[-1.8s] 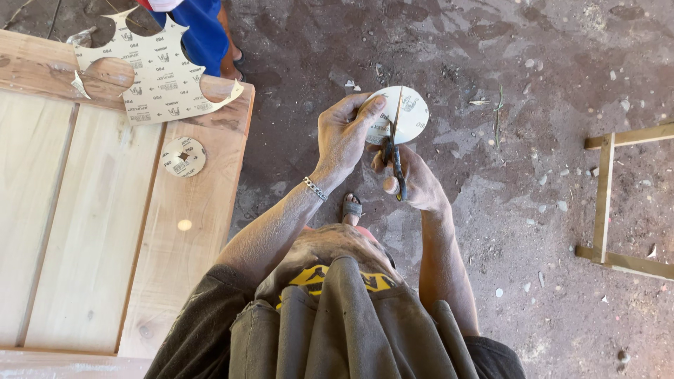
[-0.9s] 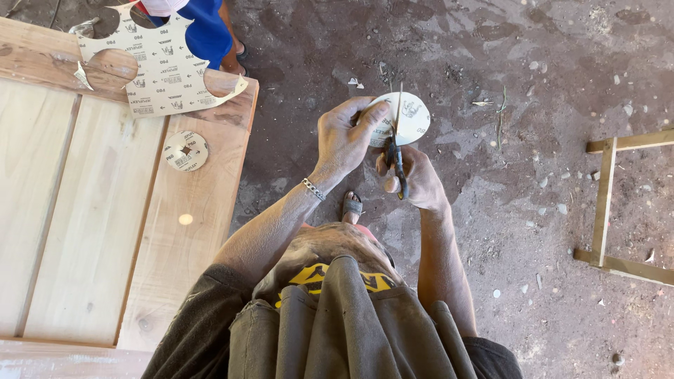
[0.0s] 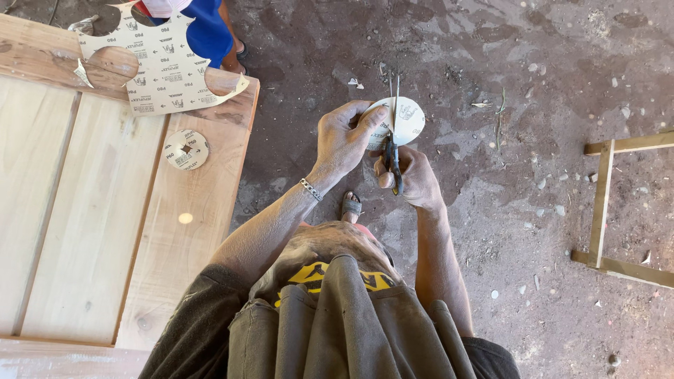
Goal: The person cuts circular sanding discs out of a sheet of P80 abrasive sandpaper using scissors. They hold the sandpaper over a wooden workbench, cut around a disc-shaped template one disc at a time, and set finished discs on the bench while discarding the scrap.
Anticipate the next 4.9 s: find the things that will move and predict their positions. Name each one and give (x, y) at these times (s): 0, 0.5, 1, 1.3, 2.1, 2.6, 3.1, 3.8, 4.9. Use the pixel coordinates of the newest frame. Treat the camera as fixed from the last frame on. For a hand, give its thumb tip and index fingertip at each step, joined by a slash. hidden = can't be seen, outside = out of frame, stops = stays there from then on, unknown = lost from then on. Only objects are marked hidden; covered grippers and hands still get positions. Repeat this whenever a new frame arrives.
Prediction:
black-handled scissors: (392, 141) (387, 161) (386, 151) (382, 148) (385, 139) (397, 136) (387, 129) (367, 110) (340, 50)
round sanding disc: (394, 122) (368, 96) (383, 124) (378, 123) (381, 123) (383, 97) (385, 105) (333, 93) (337, 21)
left hand: (383, 113)/(380, 112) (365, 92)/(361, 78) (378, 121)/(373, 119) (374, 116)/(372, 115) (378, 109)/(376, 116) (369, 95)/(368, 90) (377, 107)/(375, 107) (327, 98)/(310, 79) (325, 30)/(322, 31)
right hand: (381, 181)/(376, 158) (385, 209)/(370, 172) (376, 188)/(371, 170) (367, 182)/(369, 168) (380, 179)/(376, 164) (379, 167)/(413, 138) (383, 167)/(405, 139) (342, 142)/(377, 113) (359, 82)/(362, 44)

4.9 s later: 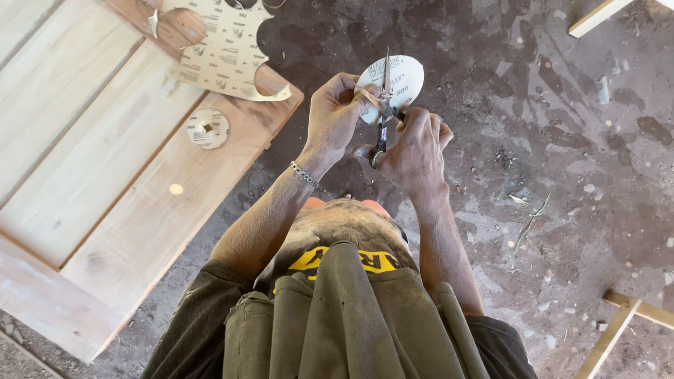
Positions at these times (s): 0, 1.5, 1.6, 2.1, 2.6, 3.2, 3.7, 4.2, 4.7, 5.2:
black-handled scissors: (384, 112) (405, 97) (406, 95) (442, 97) (428, 67) outside outside outside outside outside
round sanding disc: (390, 87) (405, 74) (407, 73) (404, 75) (420, 38) outside outside outside outside outside
left hand: (374, 91)/(372, 89) (393, 80)/(389, 80) (396, 79)/(392, 80) (400, 76)/(389, 68) (407, 45)/(400, 44) outside outside outside outside outside
right hand: (390, 149)/(408, 117) (385, 141)/(429, 102) (398, 135)/(431, 99) (419, 129)/(442, 103) (408, 108)/(452, 76) (426, 2)/outside outside outside outside outside

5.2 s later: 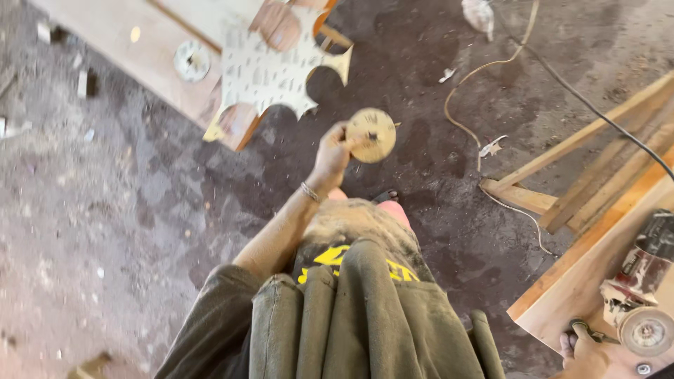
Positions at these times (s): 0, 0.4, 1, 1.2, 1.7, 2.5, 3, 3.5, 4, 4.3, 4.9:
black-handled scissors: (590, 334) (584, 339) (333, 177) (344, 102) (317, 59) (317, 71) (285, 70) (287, 67) (290, 62) (266, 63) (242, 64)
round sanding disc: (371, 135) (211, 80) (203, 64) (205, 71) (200, 75) (202, 84) (243, 84) (269, 77) (273, 80) (258, 86) (244, 84)
sandpaper sheet with circular cutouts: (269, 65) (269, 65) (269, 65) (269, 65) (269, 65) (269, 65) (269, 65) (257, 76) (242, 61) (259, 68) (259, 51)
left hand: (362, 133)/(363, 125) (207, 88)/(198, 74) (214, 61)/(183, 29) (224, 76)/(200, 46) (216, 85)/(189, 40) (209, 87)/(195, 57) (239, 80)/(224, 51) (228, 67)/(236, 47) (225, 44)/(210, 33) (250, 101)/(233, 98) (236, 90)/(230, 80)
right hand: (590, 311)/(591, 317) (607, 330)/(595, 325) (338, 155)/(339, 159) (323, 103)/(337, 102) (296, 68)/(314, 61) (297, 79)/(316, 72) (274, 67)/(283, 51) (266, 68)/(287, 52) (269, 73)/(291, 55) (261, 82)/(272, 55) (244, 86)/(253, 47)

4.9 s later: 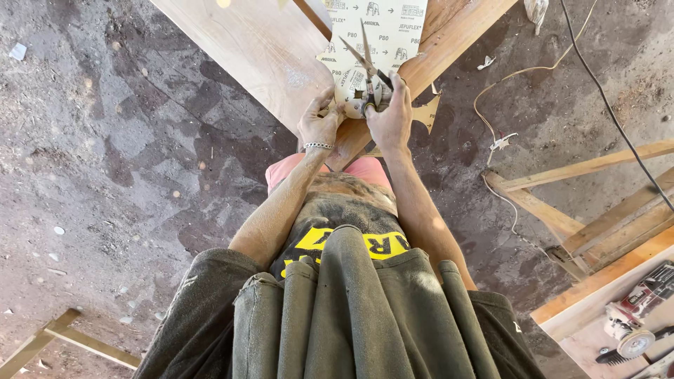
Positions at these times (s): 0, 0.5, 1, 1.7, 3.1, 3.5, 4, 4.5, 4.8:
black-handled scissors: (370, 72) (365, 77) (374, 84) (386, 83) (392, 85) (432, 48) (429, 47) (428, 55) (386, 86)
round sanding disc: (361, 93) (359, 98) (359, 104) (366, 111) (365, 106) (403, 73) (402, 77) (395, 81) (358, 105)
sandpaper sheet with circular cutouts: (376, 47) (374, 54) (375, 61) (380, 72) (377, 75) (364, 86) (361, 87) (359, 89) (368, 88)
left hand: (346, 95)/(336, 78) (347, 96)/(337, 79) (348, 105)/(336, 89) (345, 104)/(336, 84) (351, 96)/(352, 103) (334, 97)/(337, 102) (334, 101)/(336, 108) (337, 104)/(336, 105) (342, 112)/(341, 110)
right hand: (363, 97)/(393, 57) (364, 102)/(387, 61) (367, 100)/(390, 69) (382, 102)/(400, 79) (386, 101)/(403, 80) (420, 58)/(443, 35) (420, 65)/(440, 40) (414, 71)/(431, 48) (378, 100)/(396, 81)

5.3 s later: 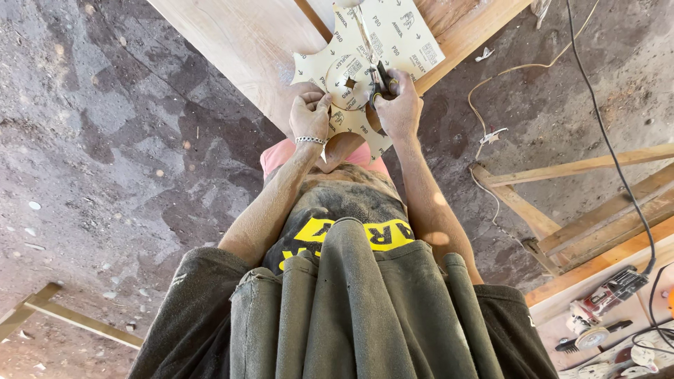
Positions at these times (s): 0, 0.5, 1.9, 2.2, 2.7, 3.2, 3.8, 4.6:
black-handled scissors: (374, 65) (364, 62) (322, 68) (321, 67) (319, 63) (323, 67) (320, 62) (407, 59)
round sanding disc: (351, 83) (339, 77) (319, 81) (318, 80) (317, 77) (318, 79) (318, 76) (357, 80)
sandpaper sheet with circular cutouts: (369, 63) (360, 47) (329, 46) (328, 44) (328, 42) (328, 44) (326, 41) (368, 52)
left hand: (331, 87)/(324, 89) (322, 83)/(315, 81) (302, 81)/(294, 82) (301, 81)/(293, 78) (302, 82)/(294, 79) (300, 82)/(294, 80) (301, 78)/(294, 77) (347, 89)/(344, 89)
right hand: (368, 88)/(389, 66) (356, 80)/(374, 58) (346, 82)/(331, 43) (345, 79)/(331, 42) (343, 79)/(330, 41) (348, 80)/(334, 44) (345, 74)/(329, 39) (386, 85)/(412, 72)

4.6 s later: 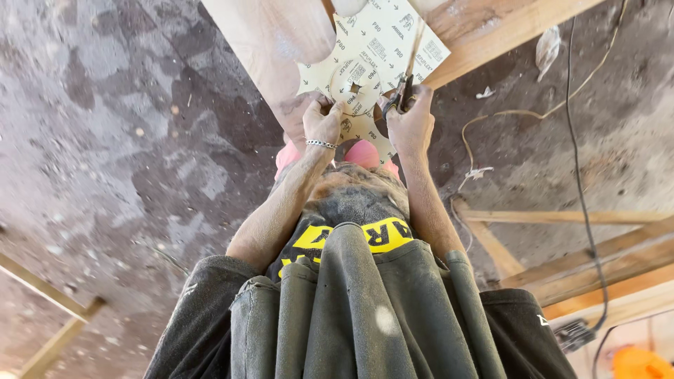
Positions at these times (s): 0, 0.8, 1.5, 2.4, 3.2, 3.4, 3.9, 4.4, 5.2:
black-handled scissors: (406, 79) (519, 140) (635, 259) (455, 85) (463, 55) (479, 44) (495, 61) (504, 71) (524, 76)
round sanding disc: (355, 87) (444, 127) (511, 186) outside outside outside outside outside outside
sandpaper sheet with circular cutouts: (371, 63) (463, 96) (528, 135) outside outside outside outside outside outside
left hand: (343, 94)/(340, 93) (339, 71)/(370, 69) (503, 174)/(497, 153) outside outside outside outside outside outside
right hand: (381, 99)/(409, 93) (458, 137)/(495, 132) (612, 252)/(644, 246) (392, 146)/(453, 52) (393, 70)/(449, 29) (391, 68)/(455, 30) (401, 100)/(457, 55) (404, 112)/(462, 69) (427, 124)/(478, 86)

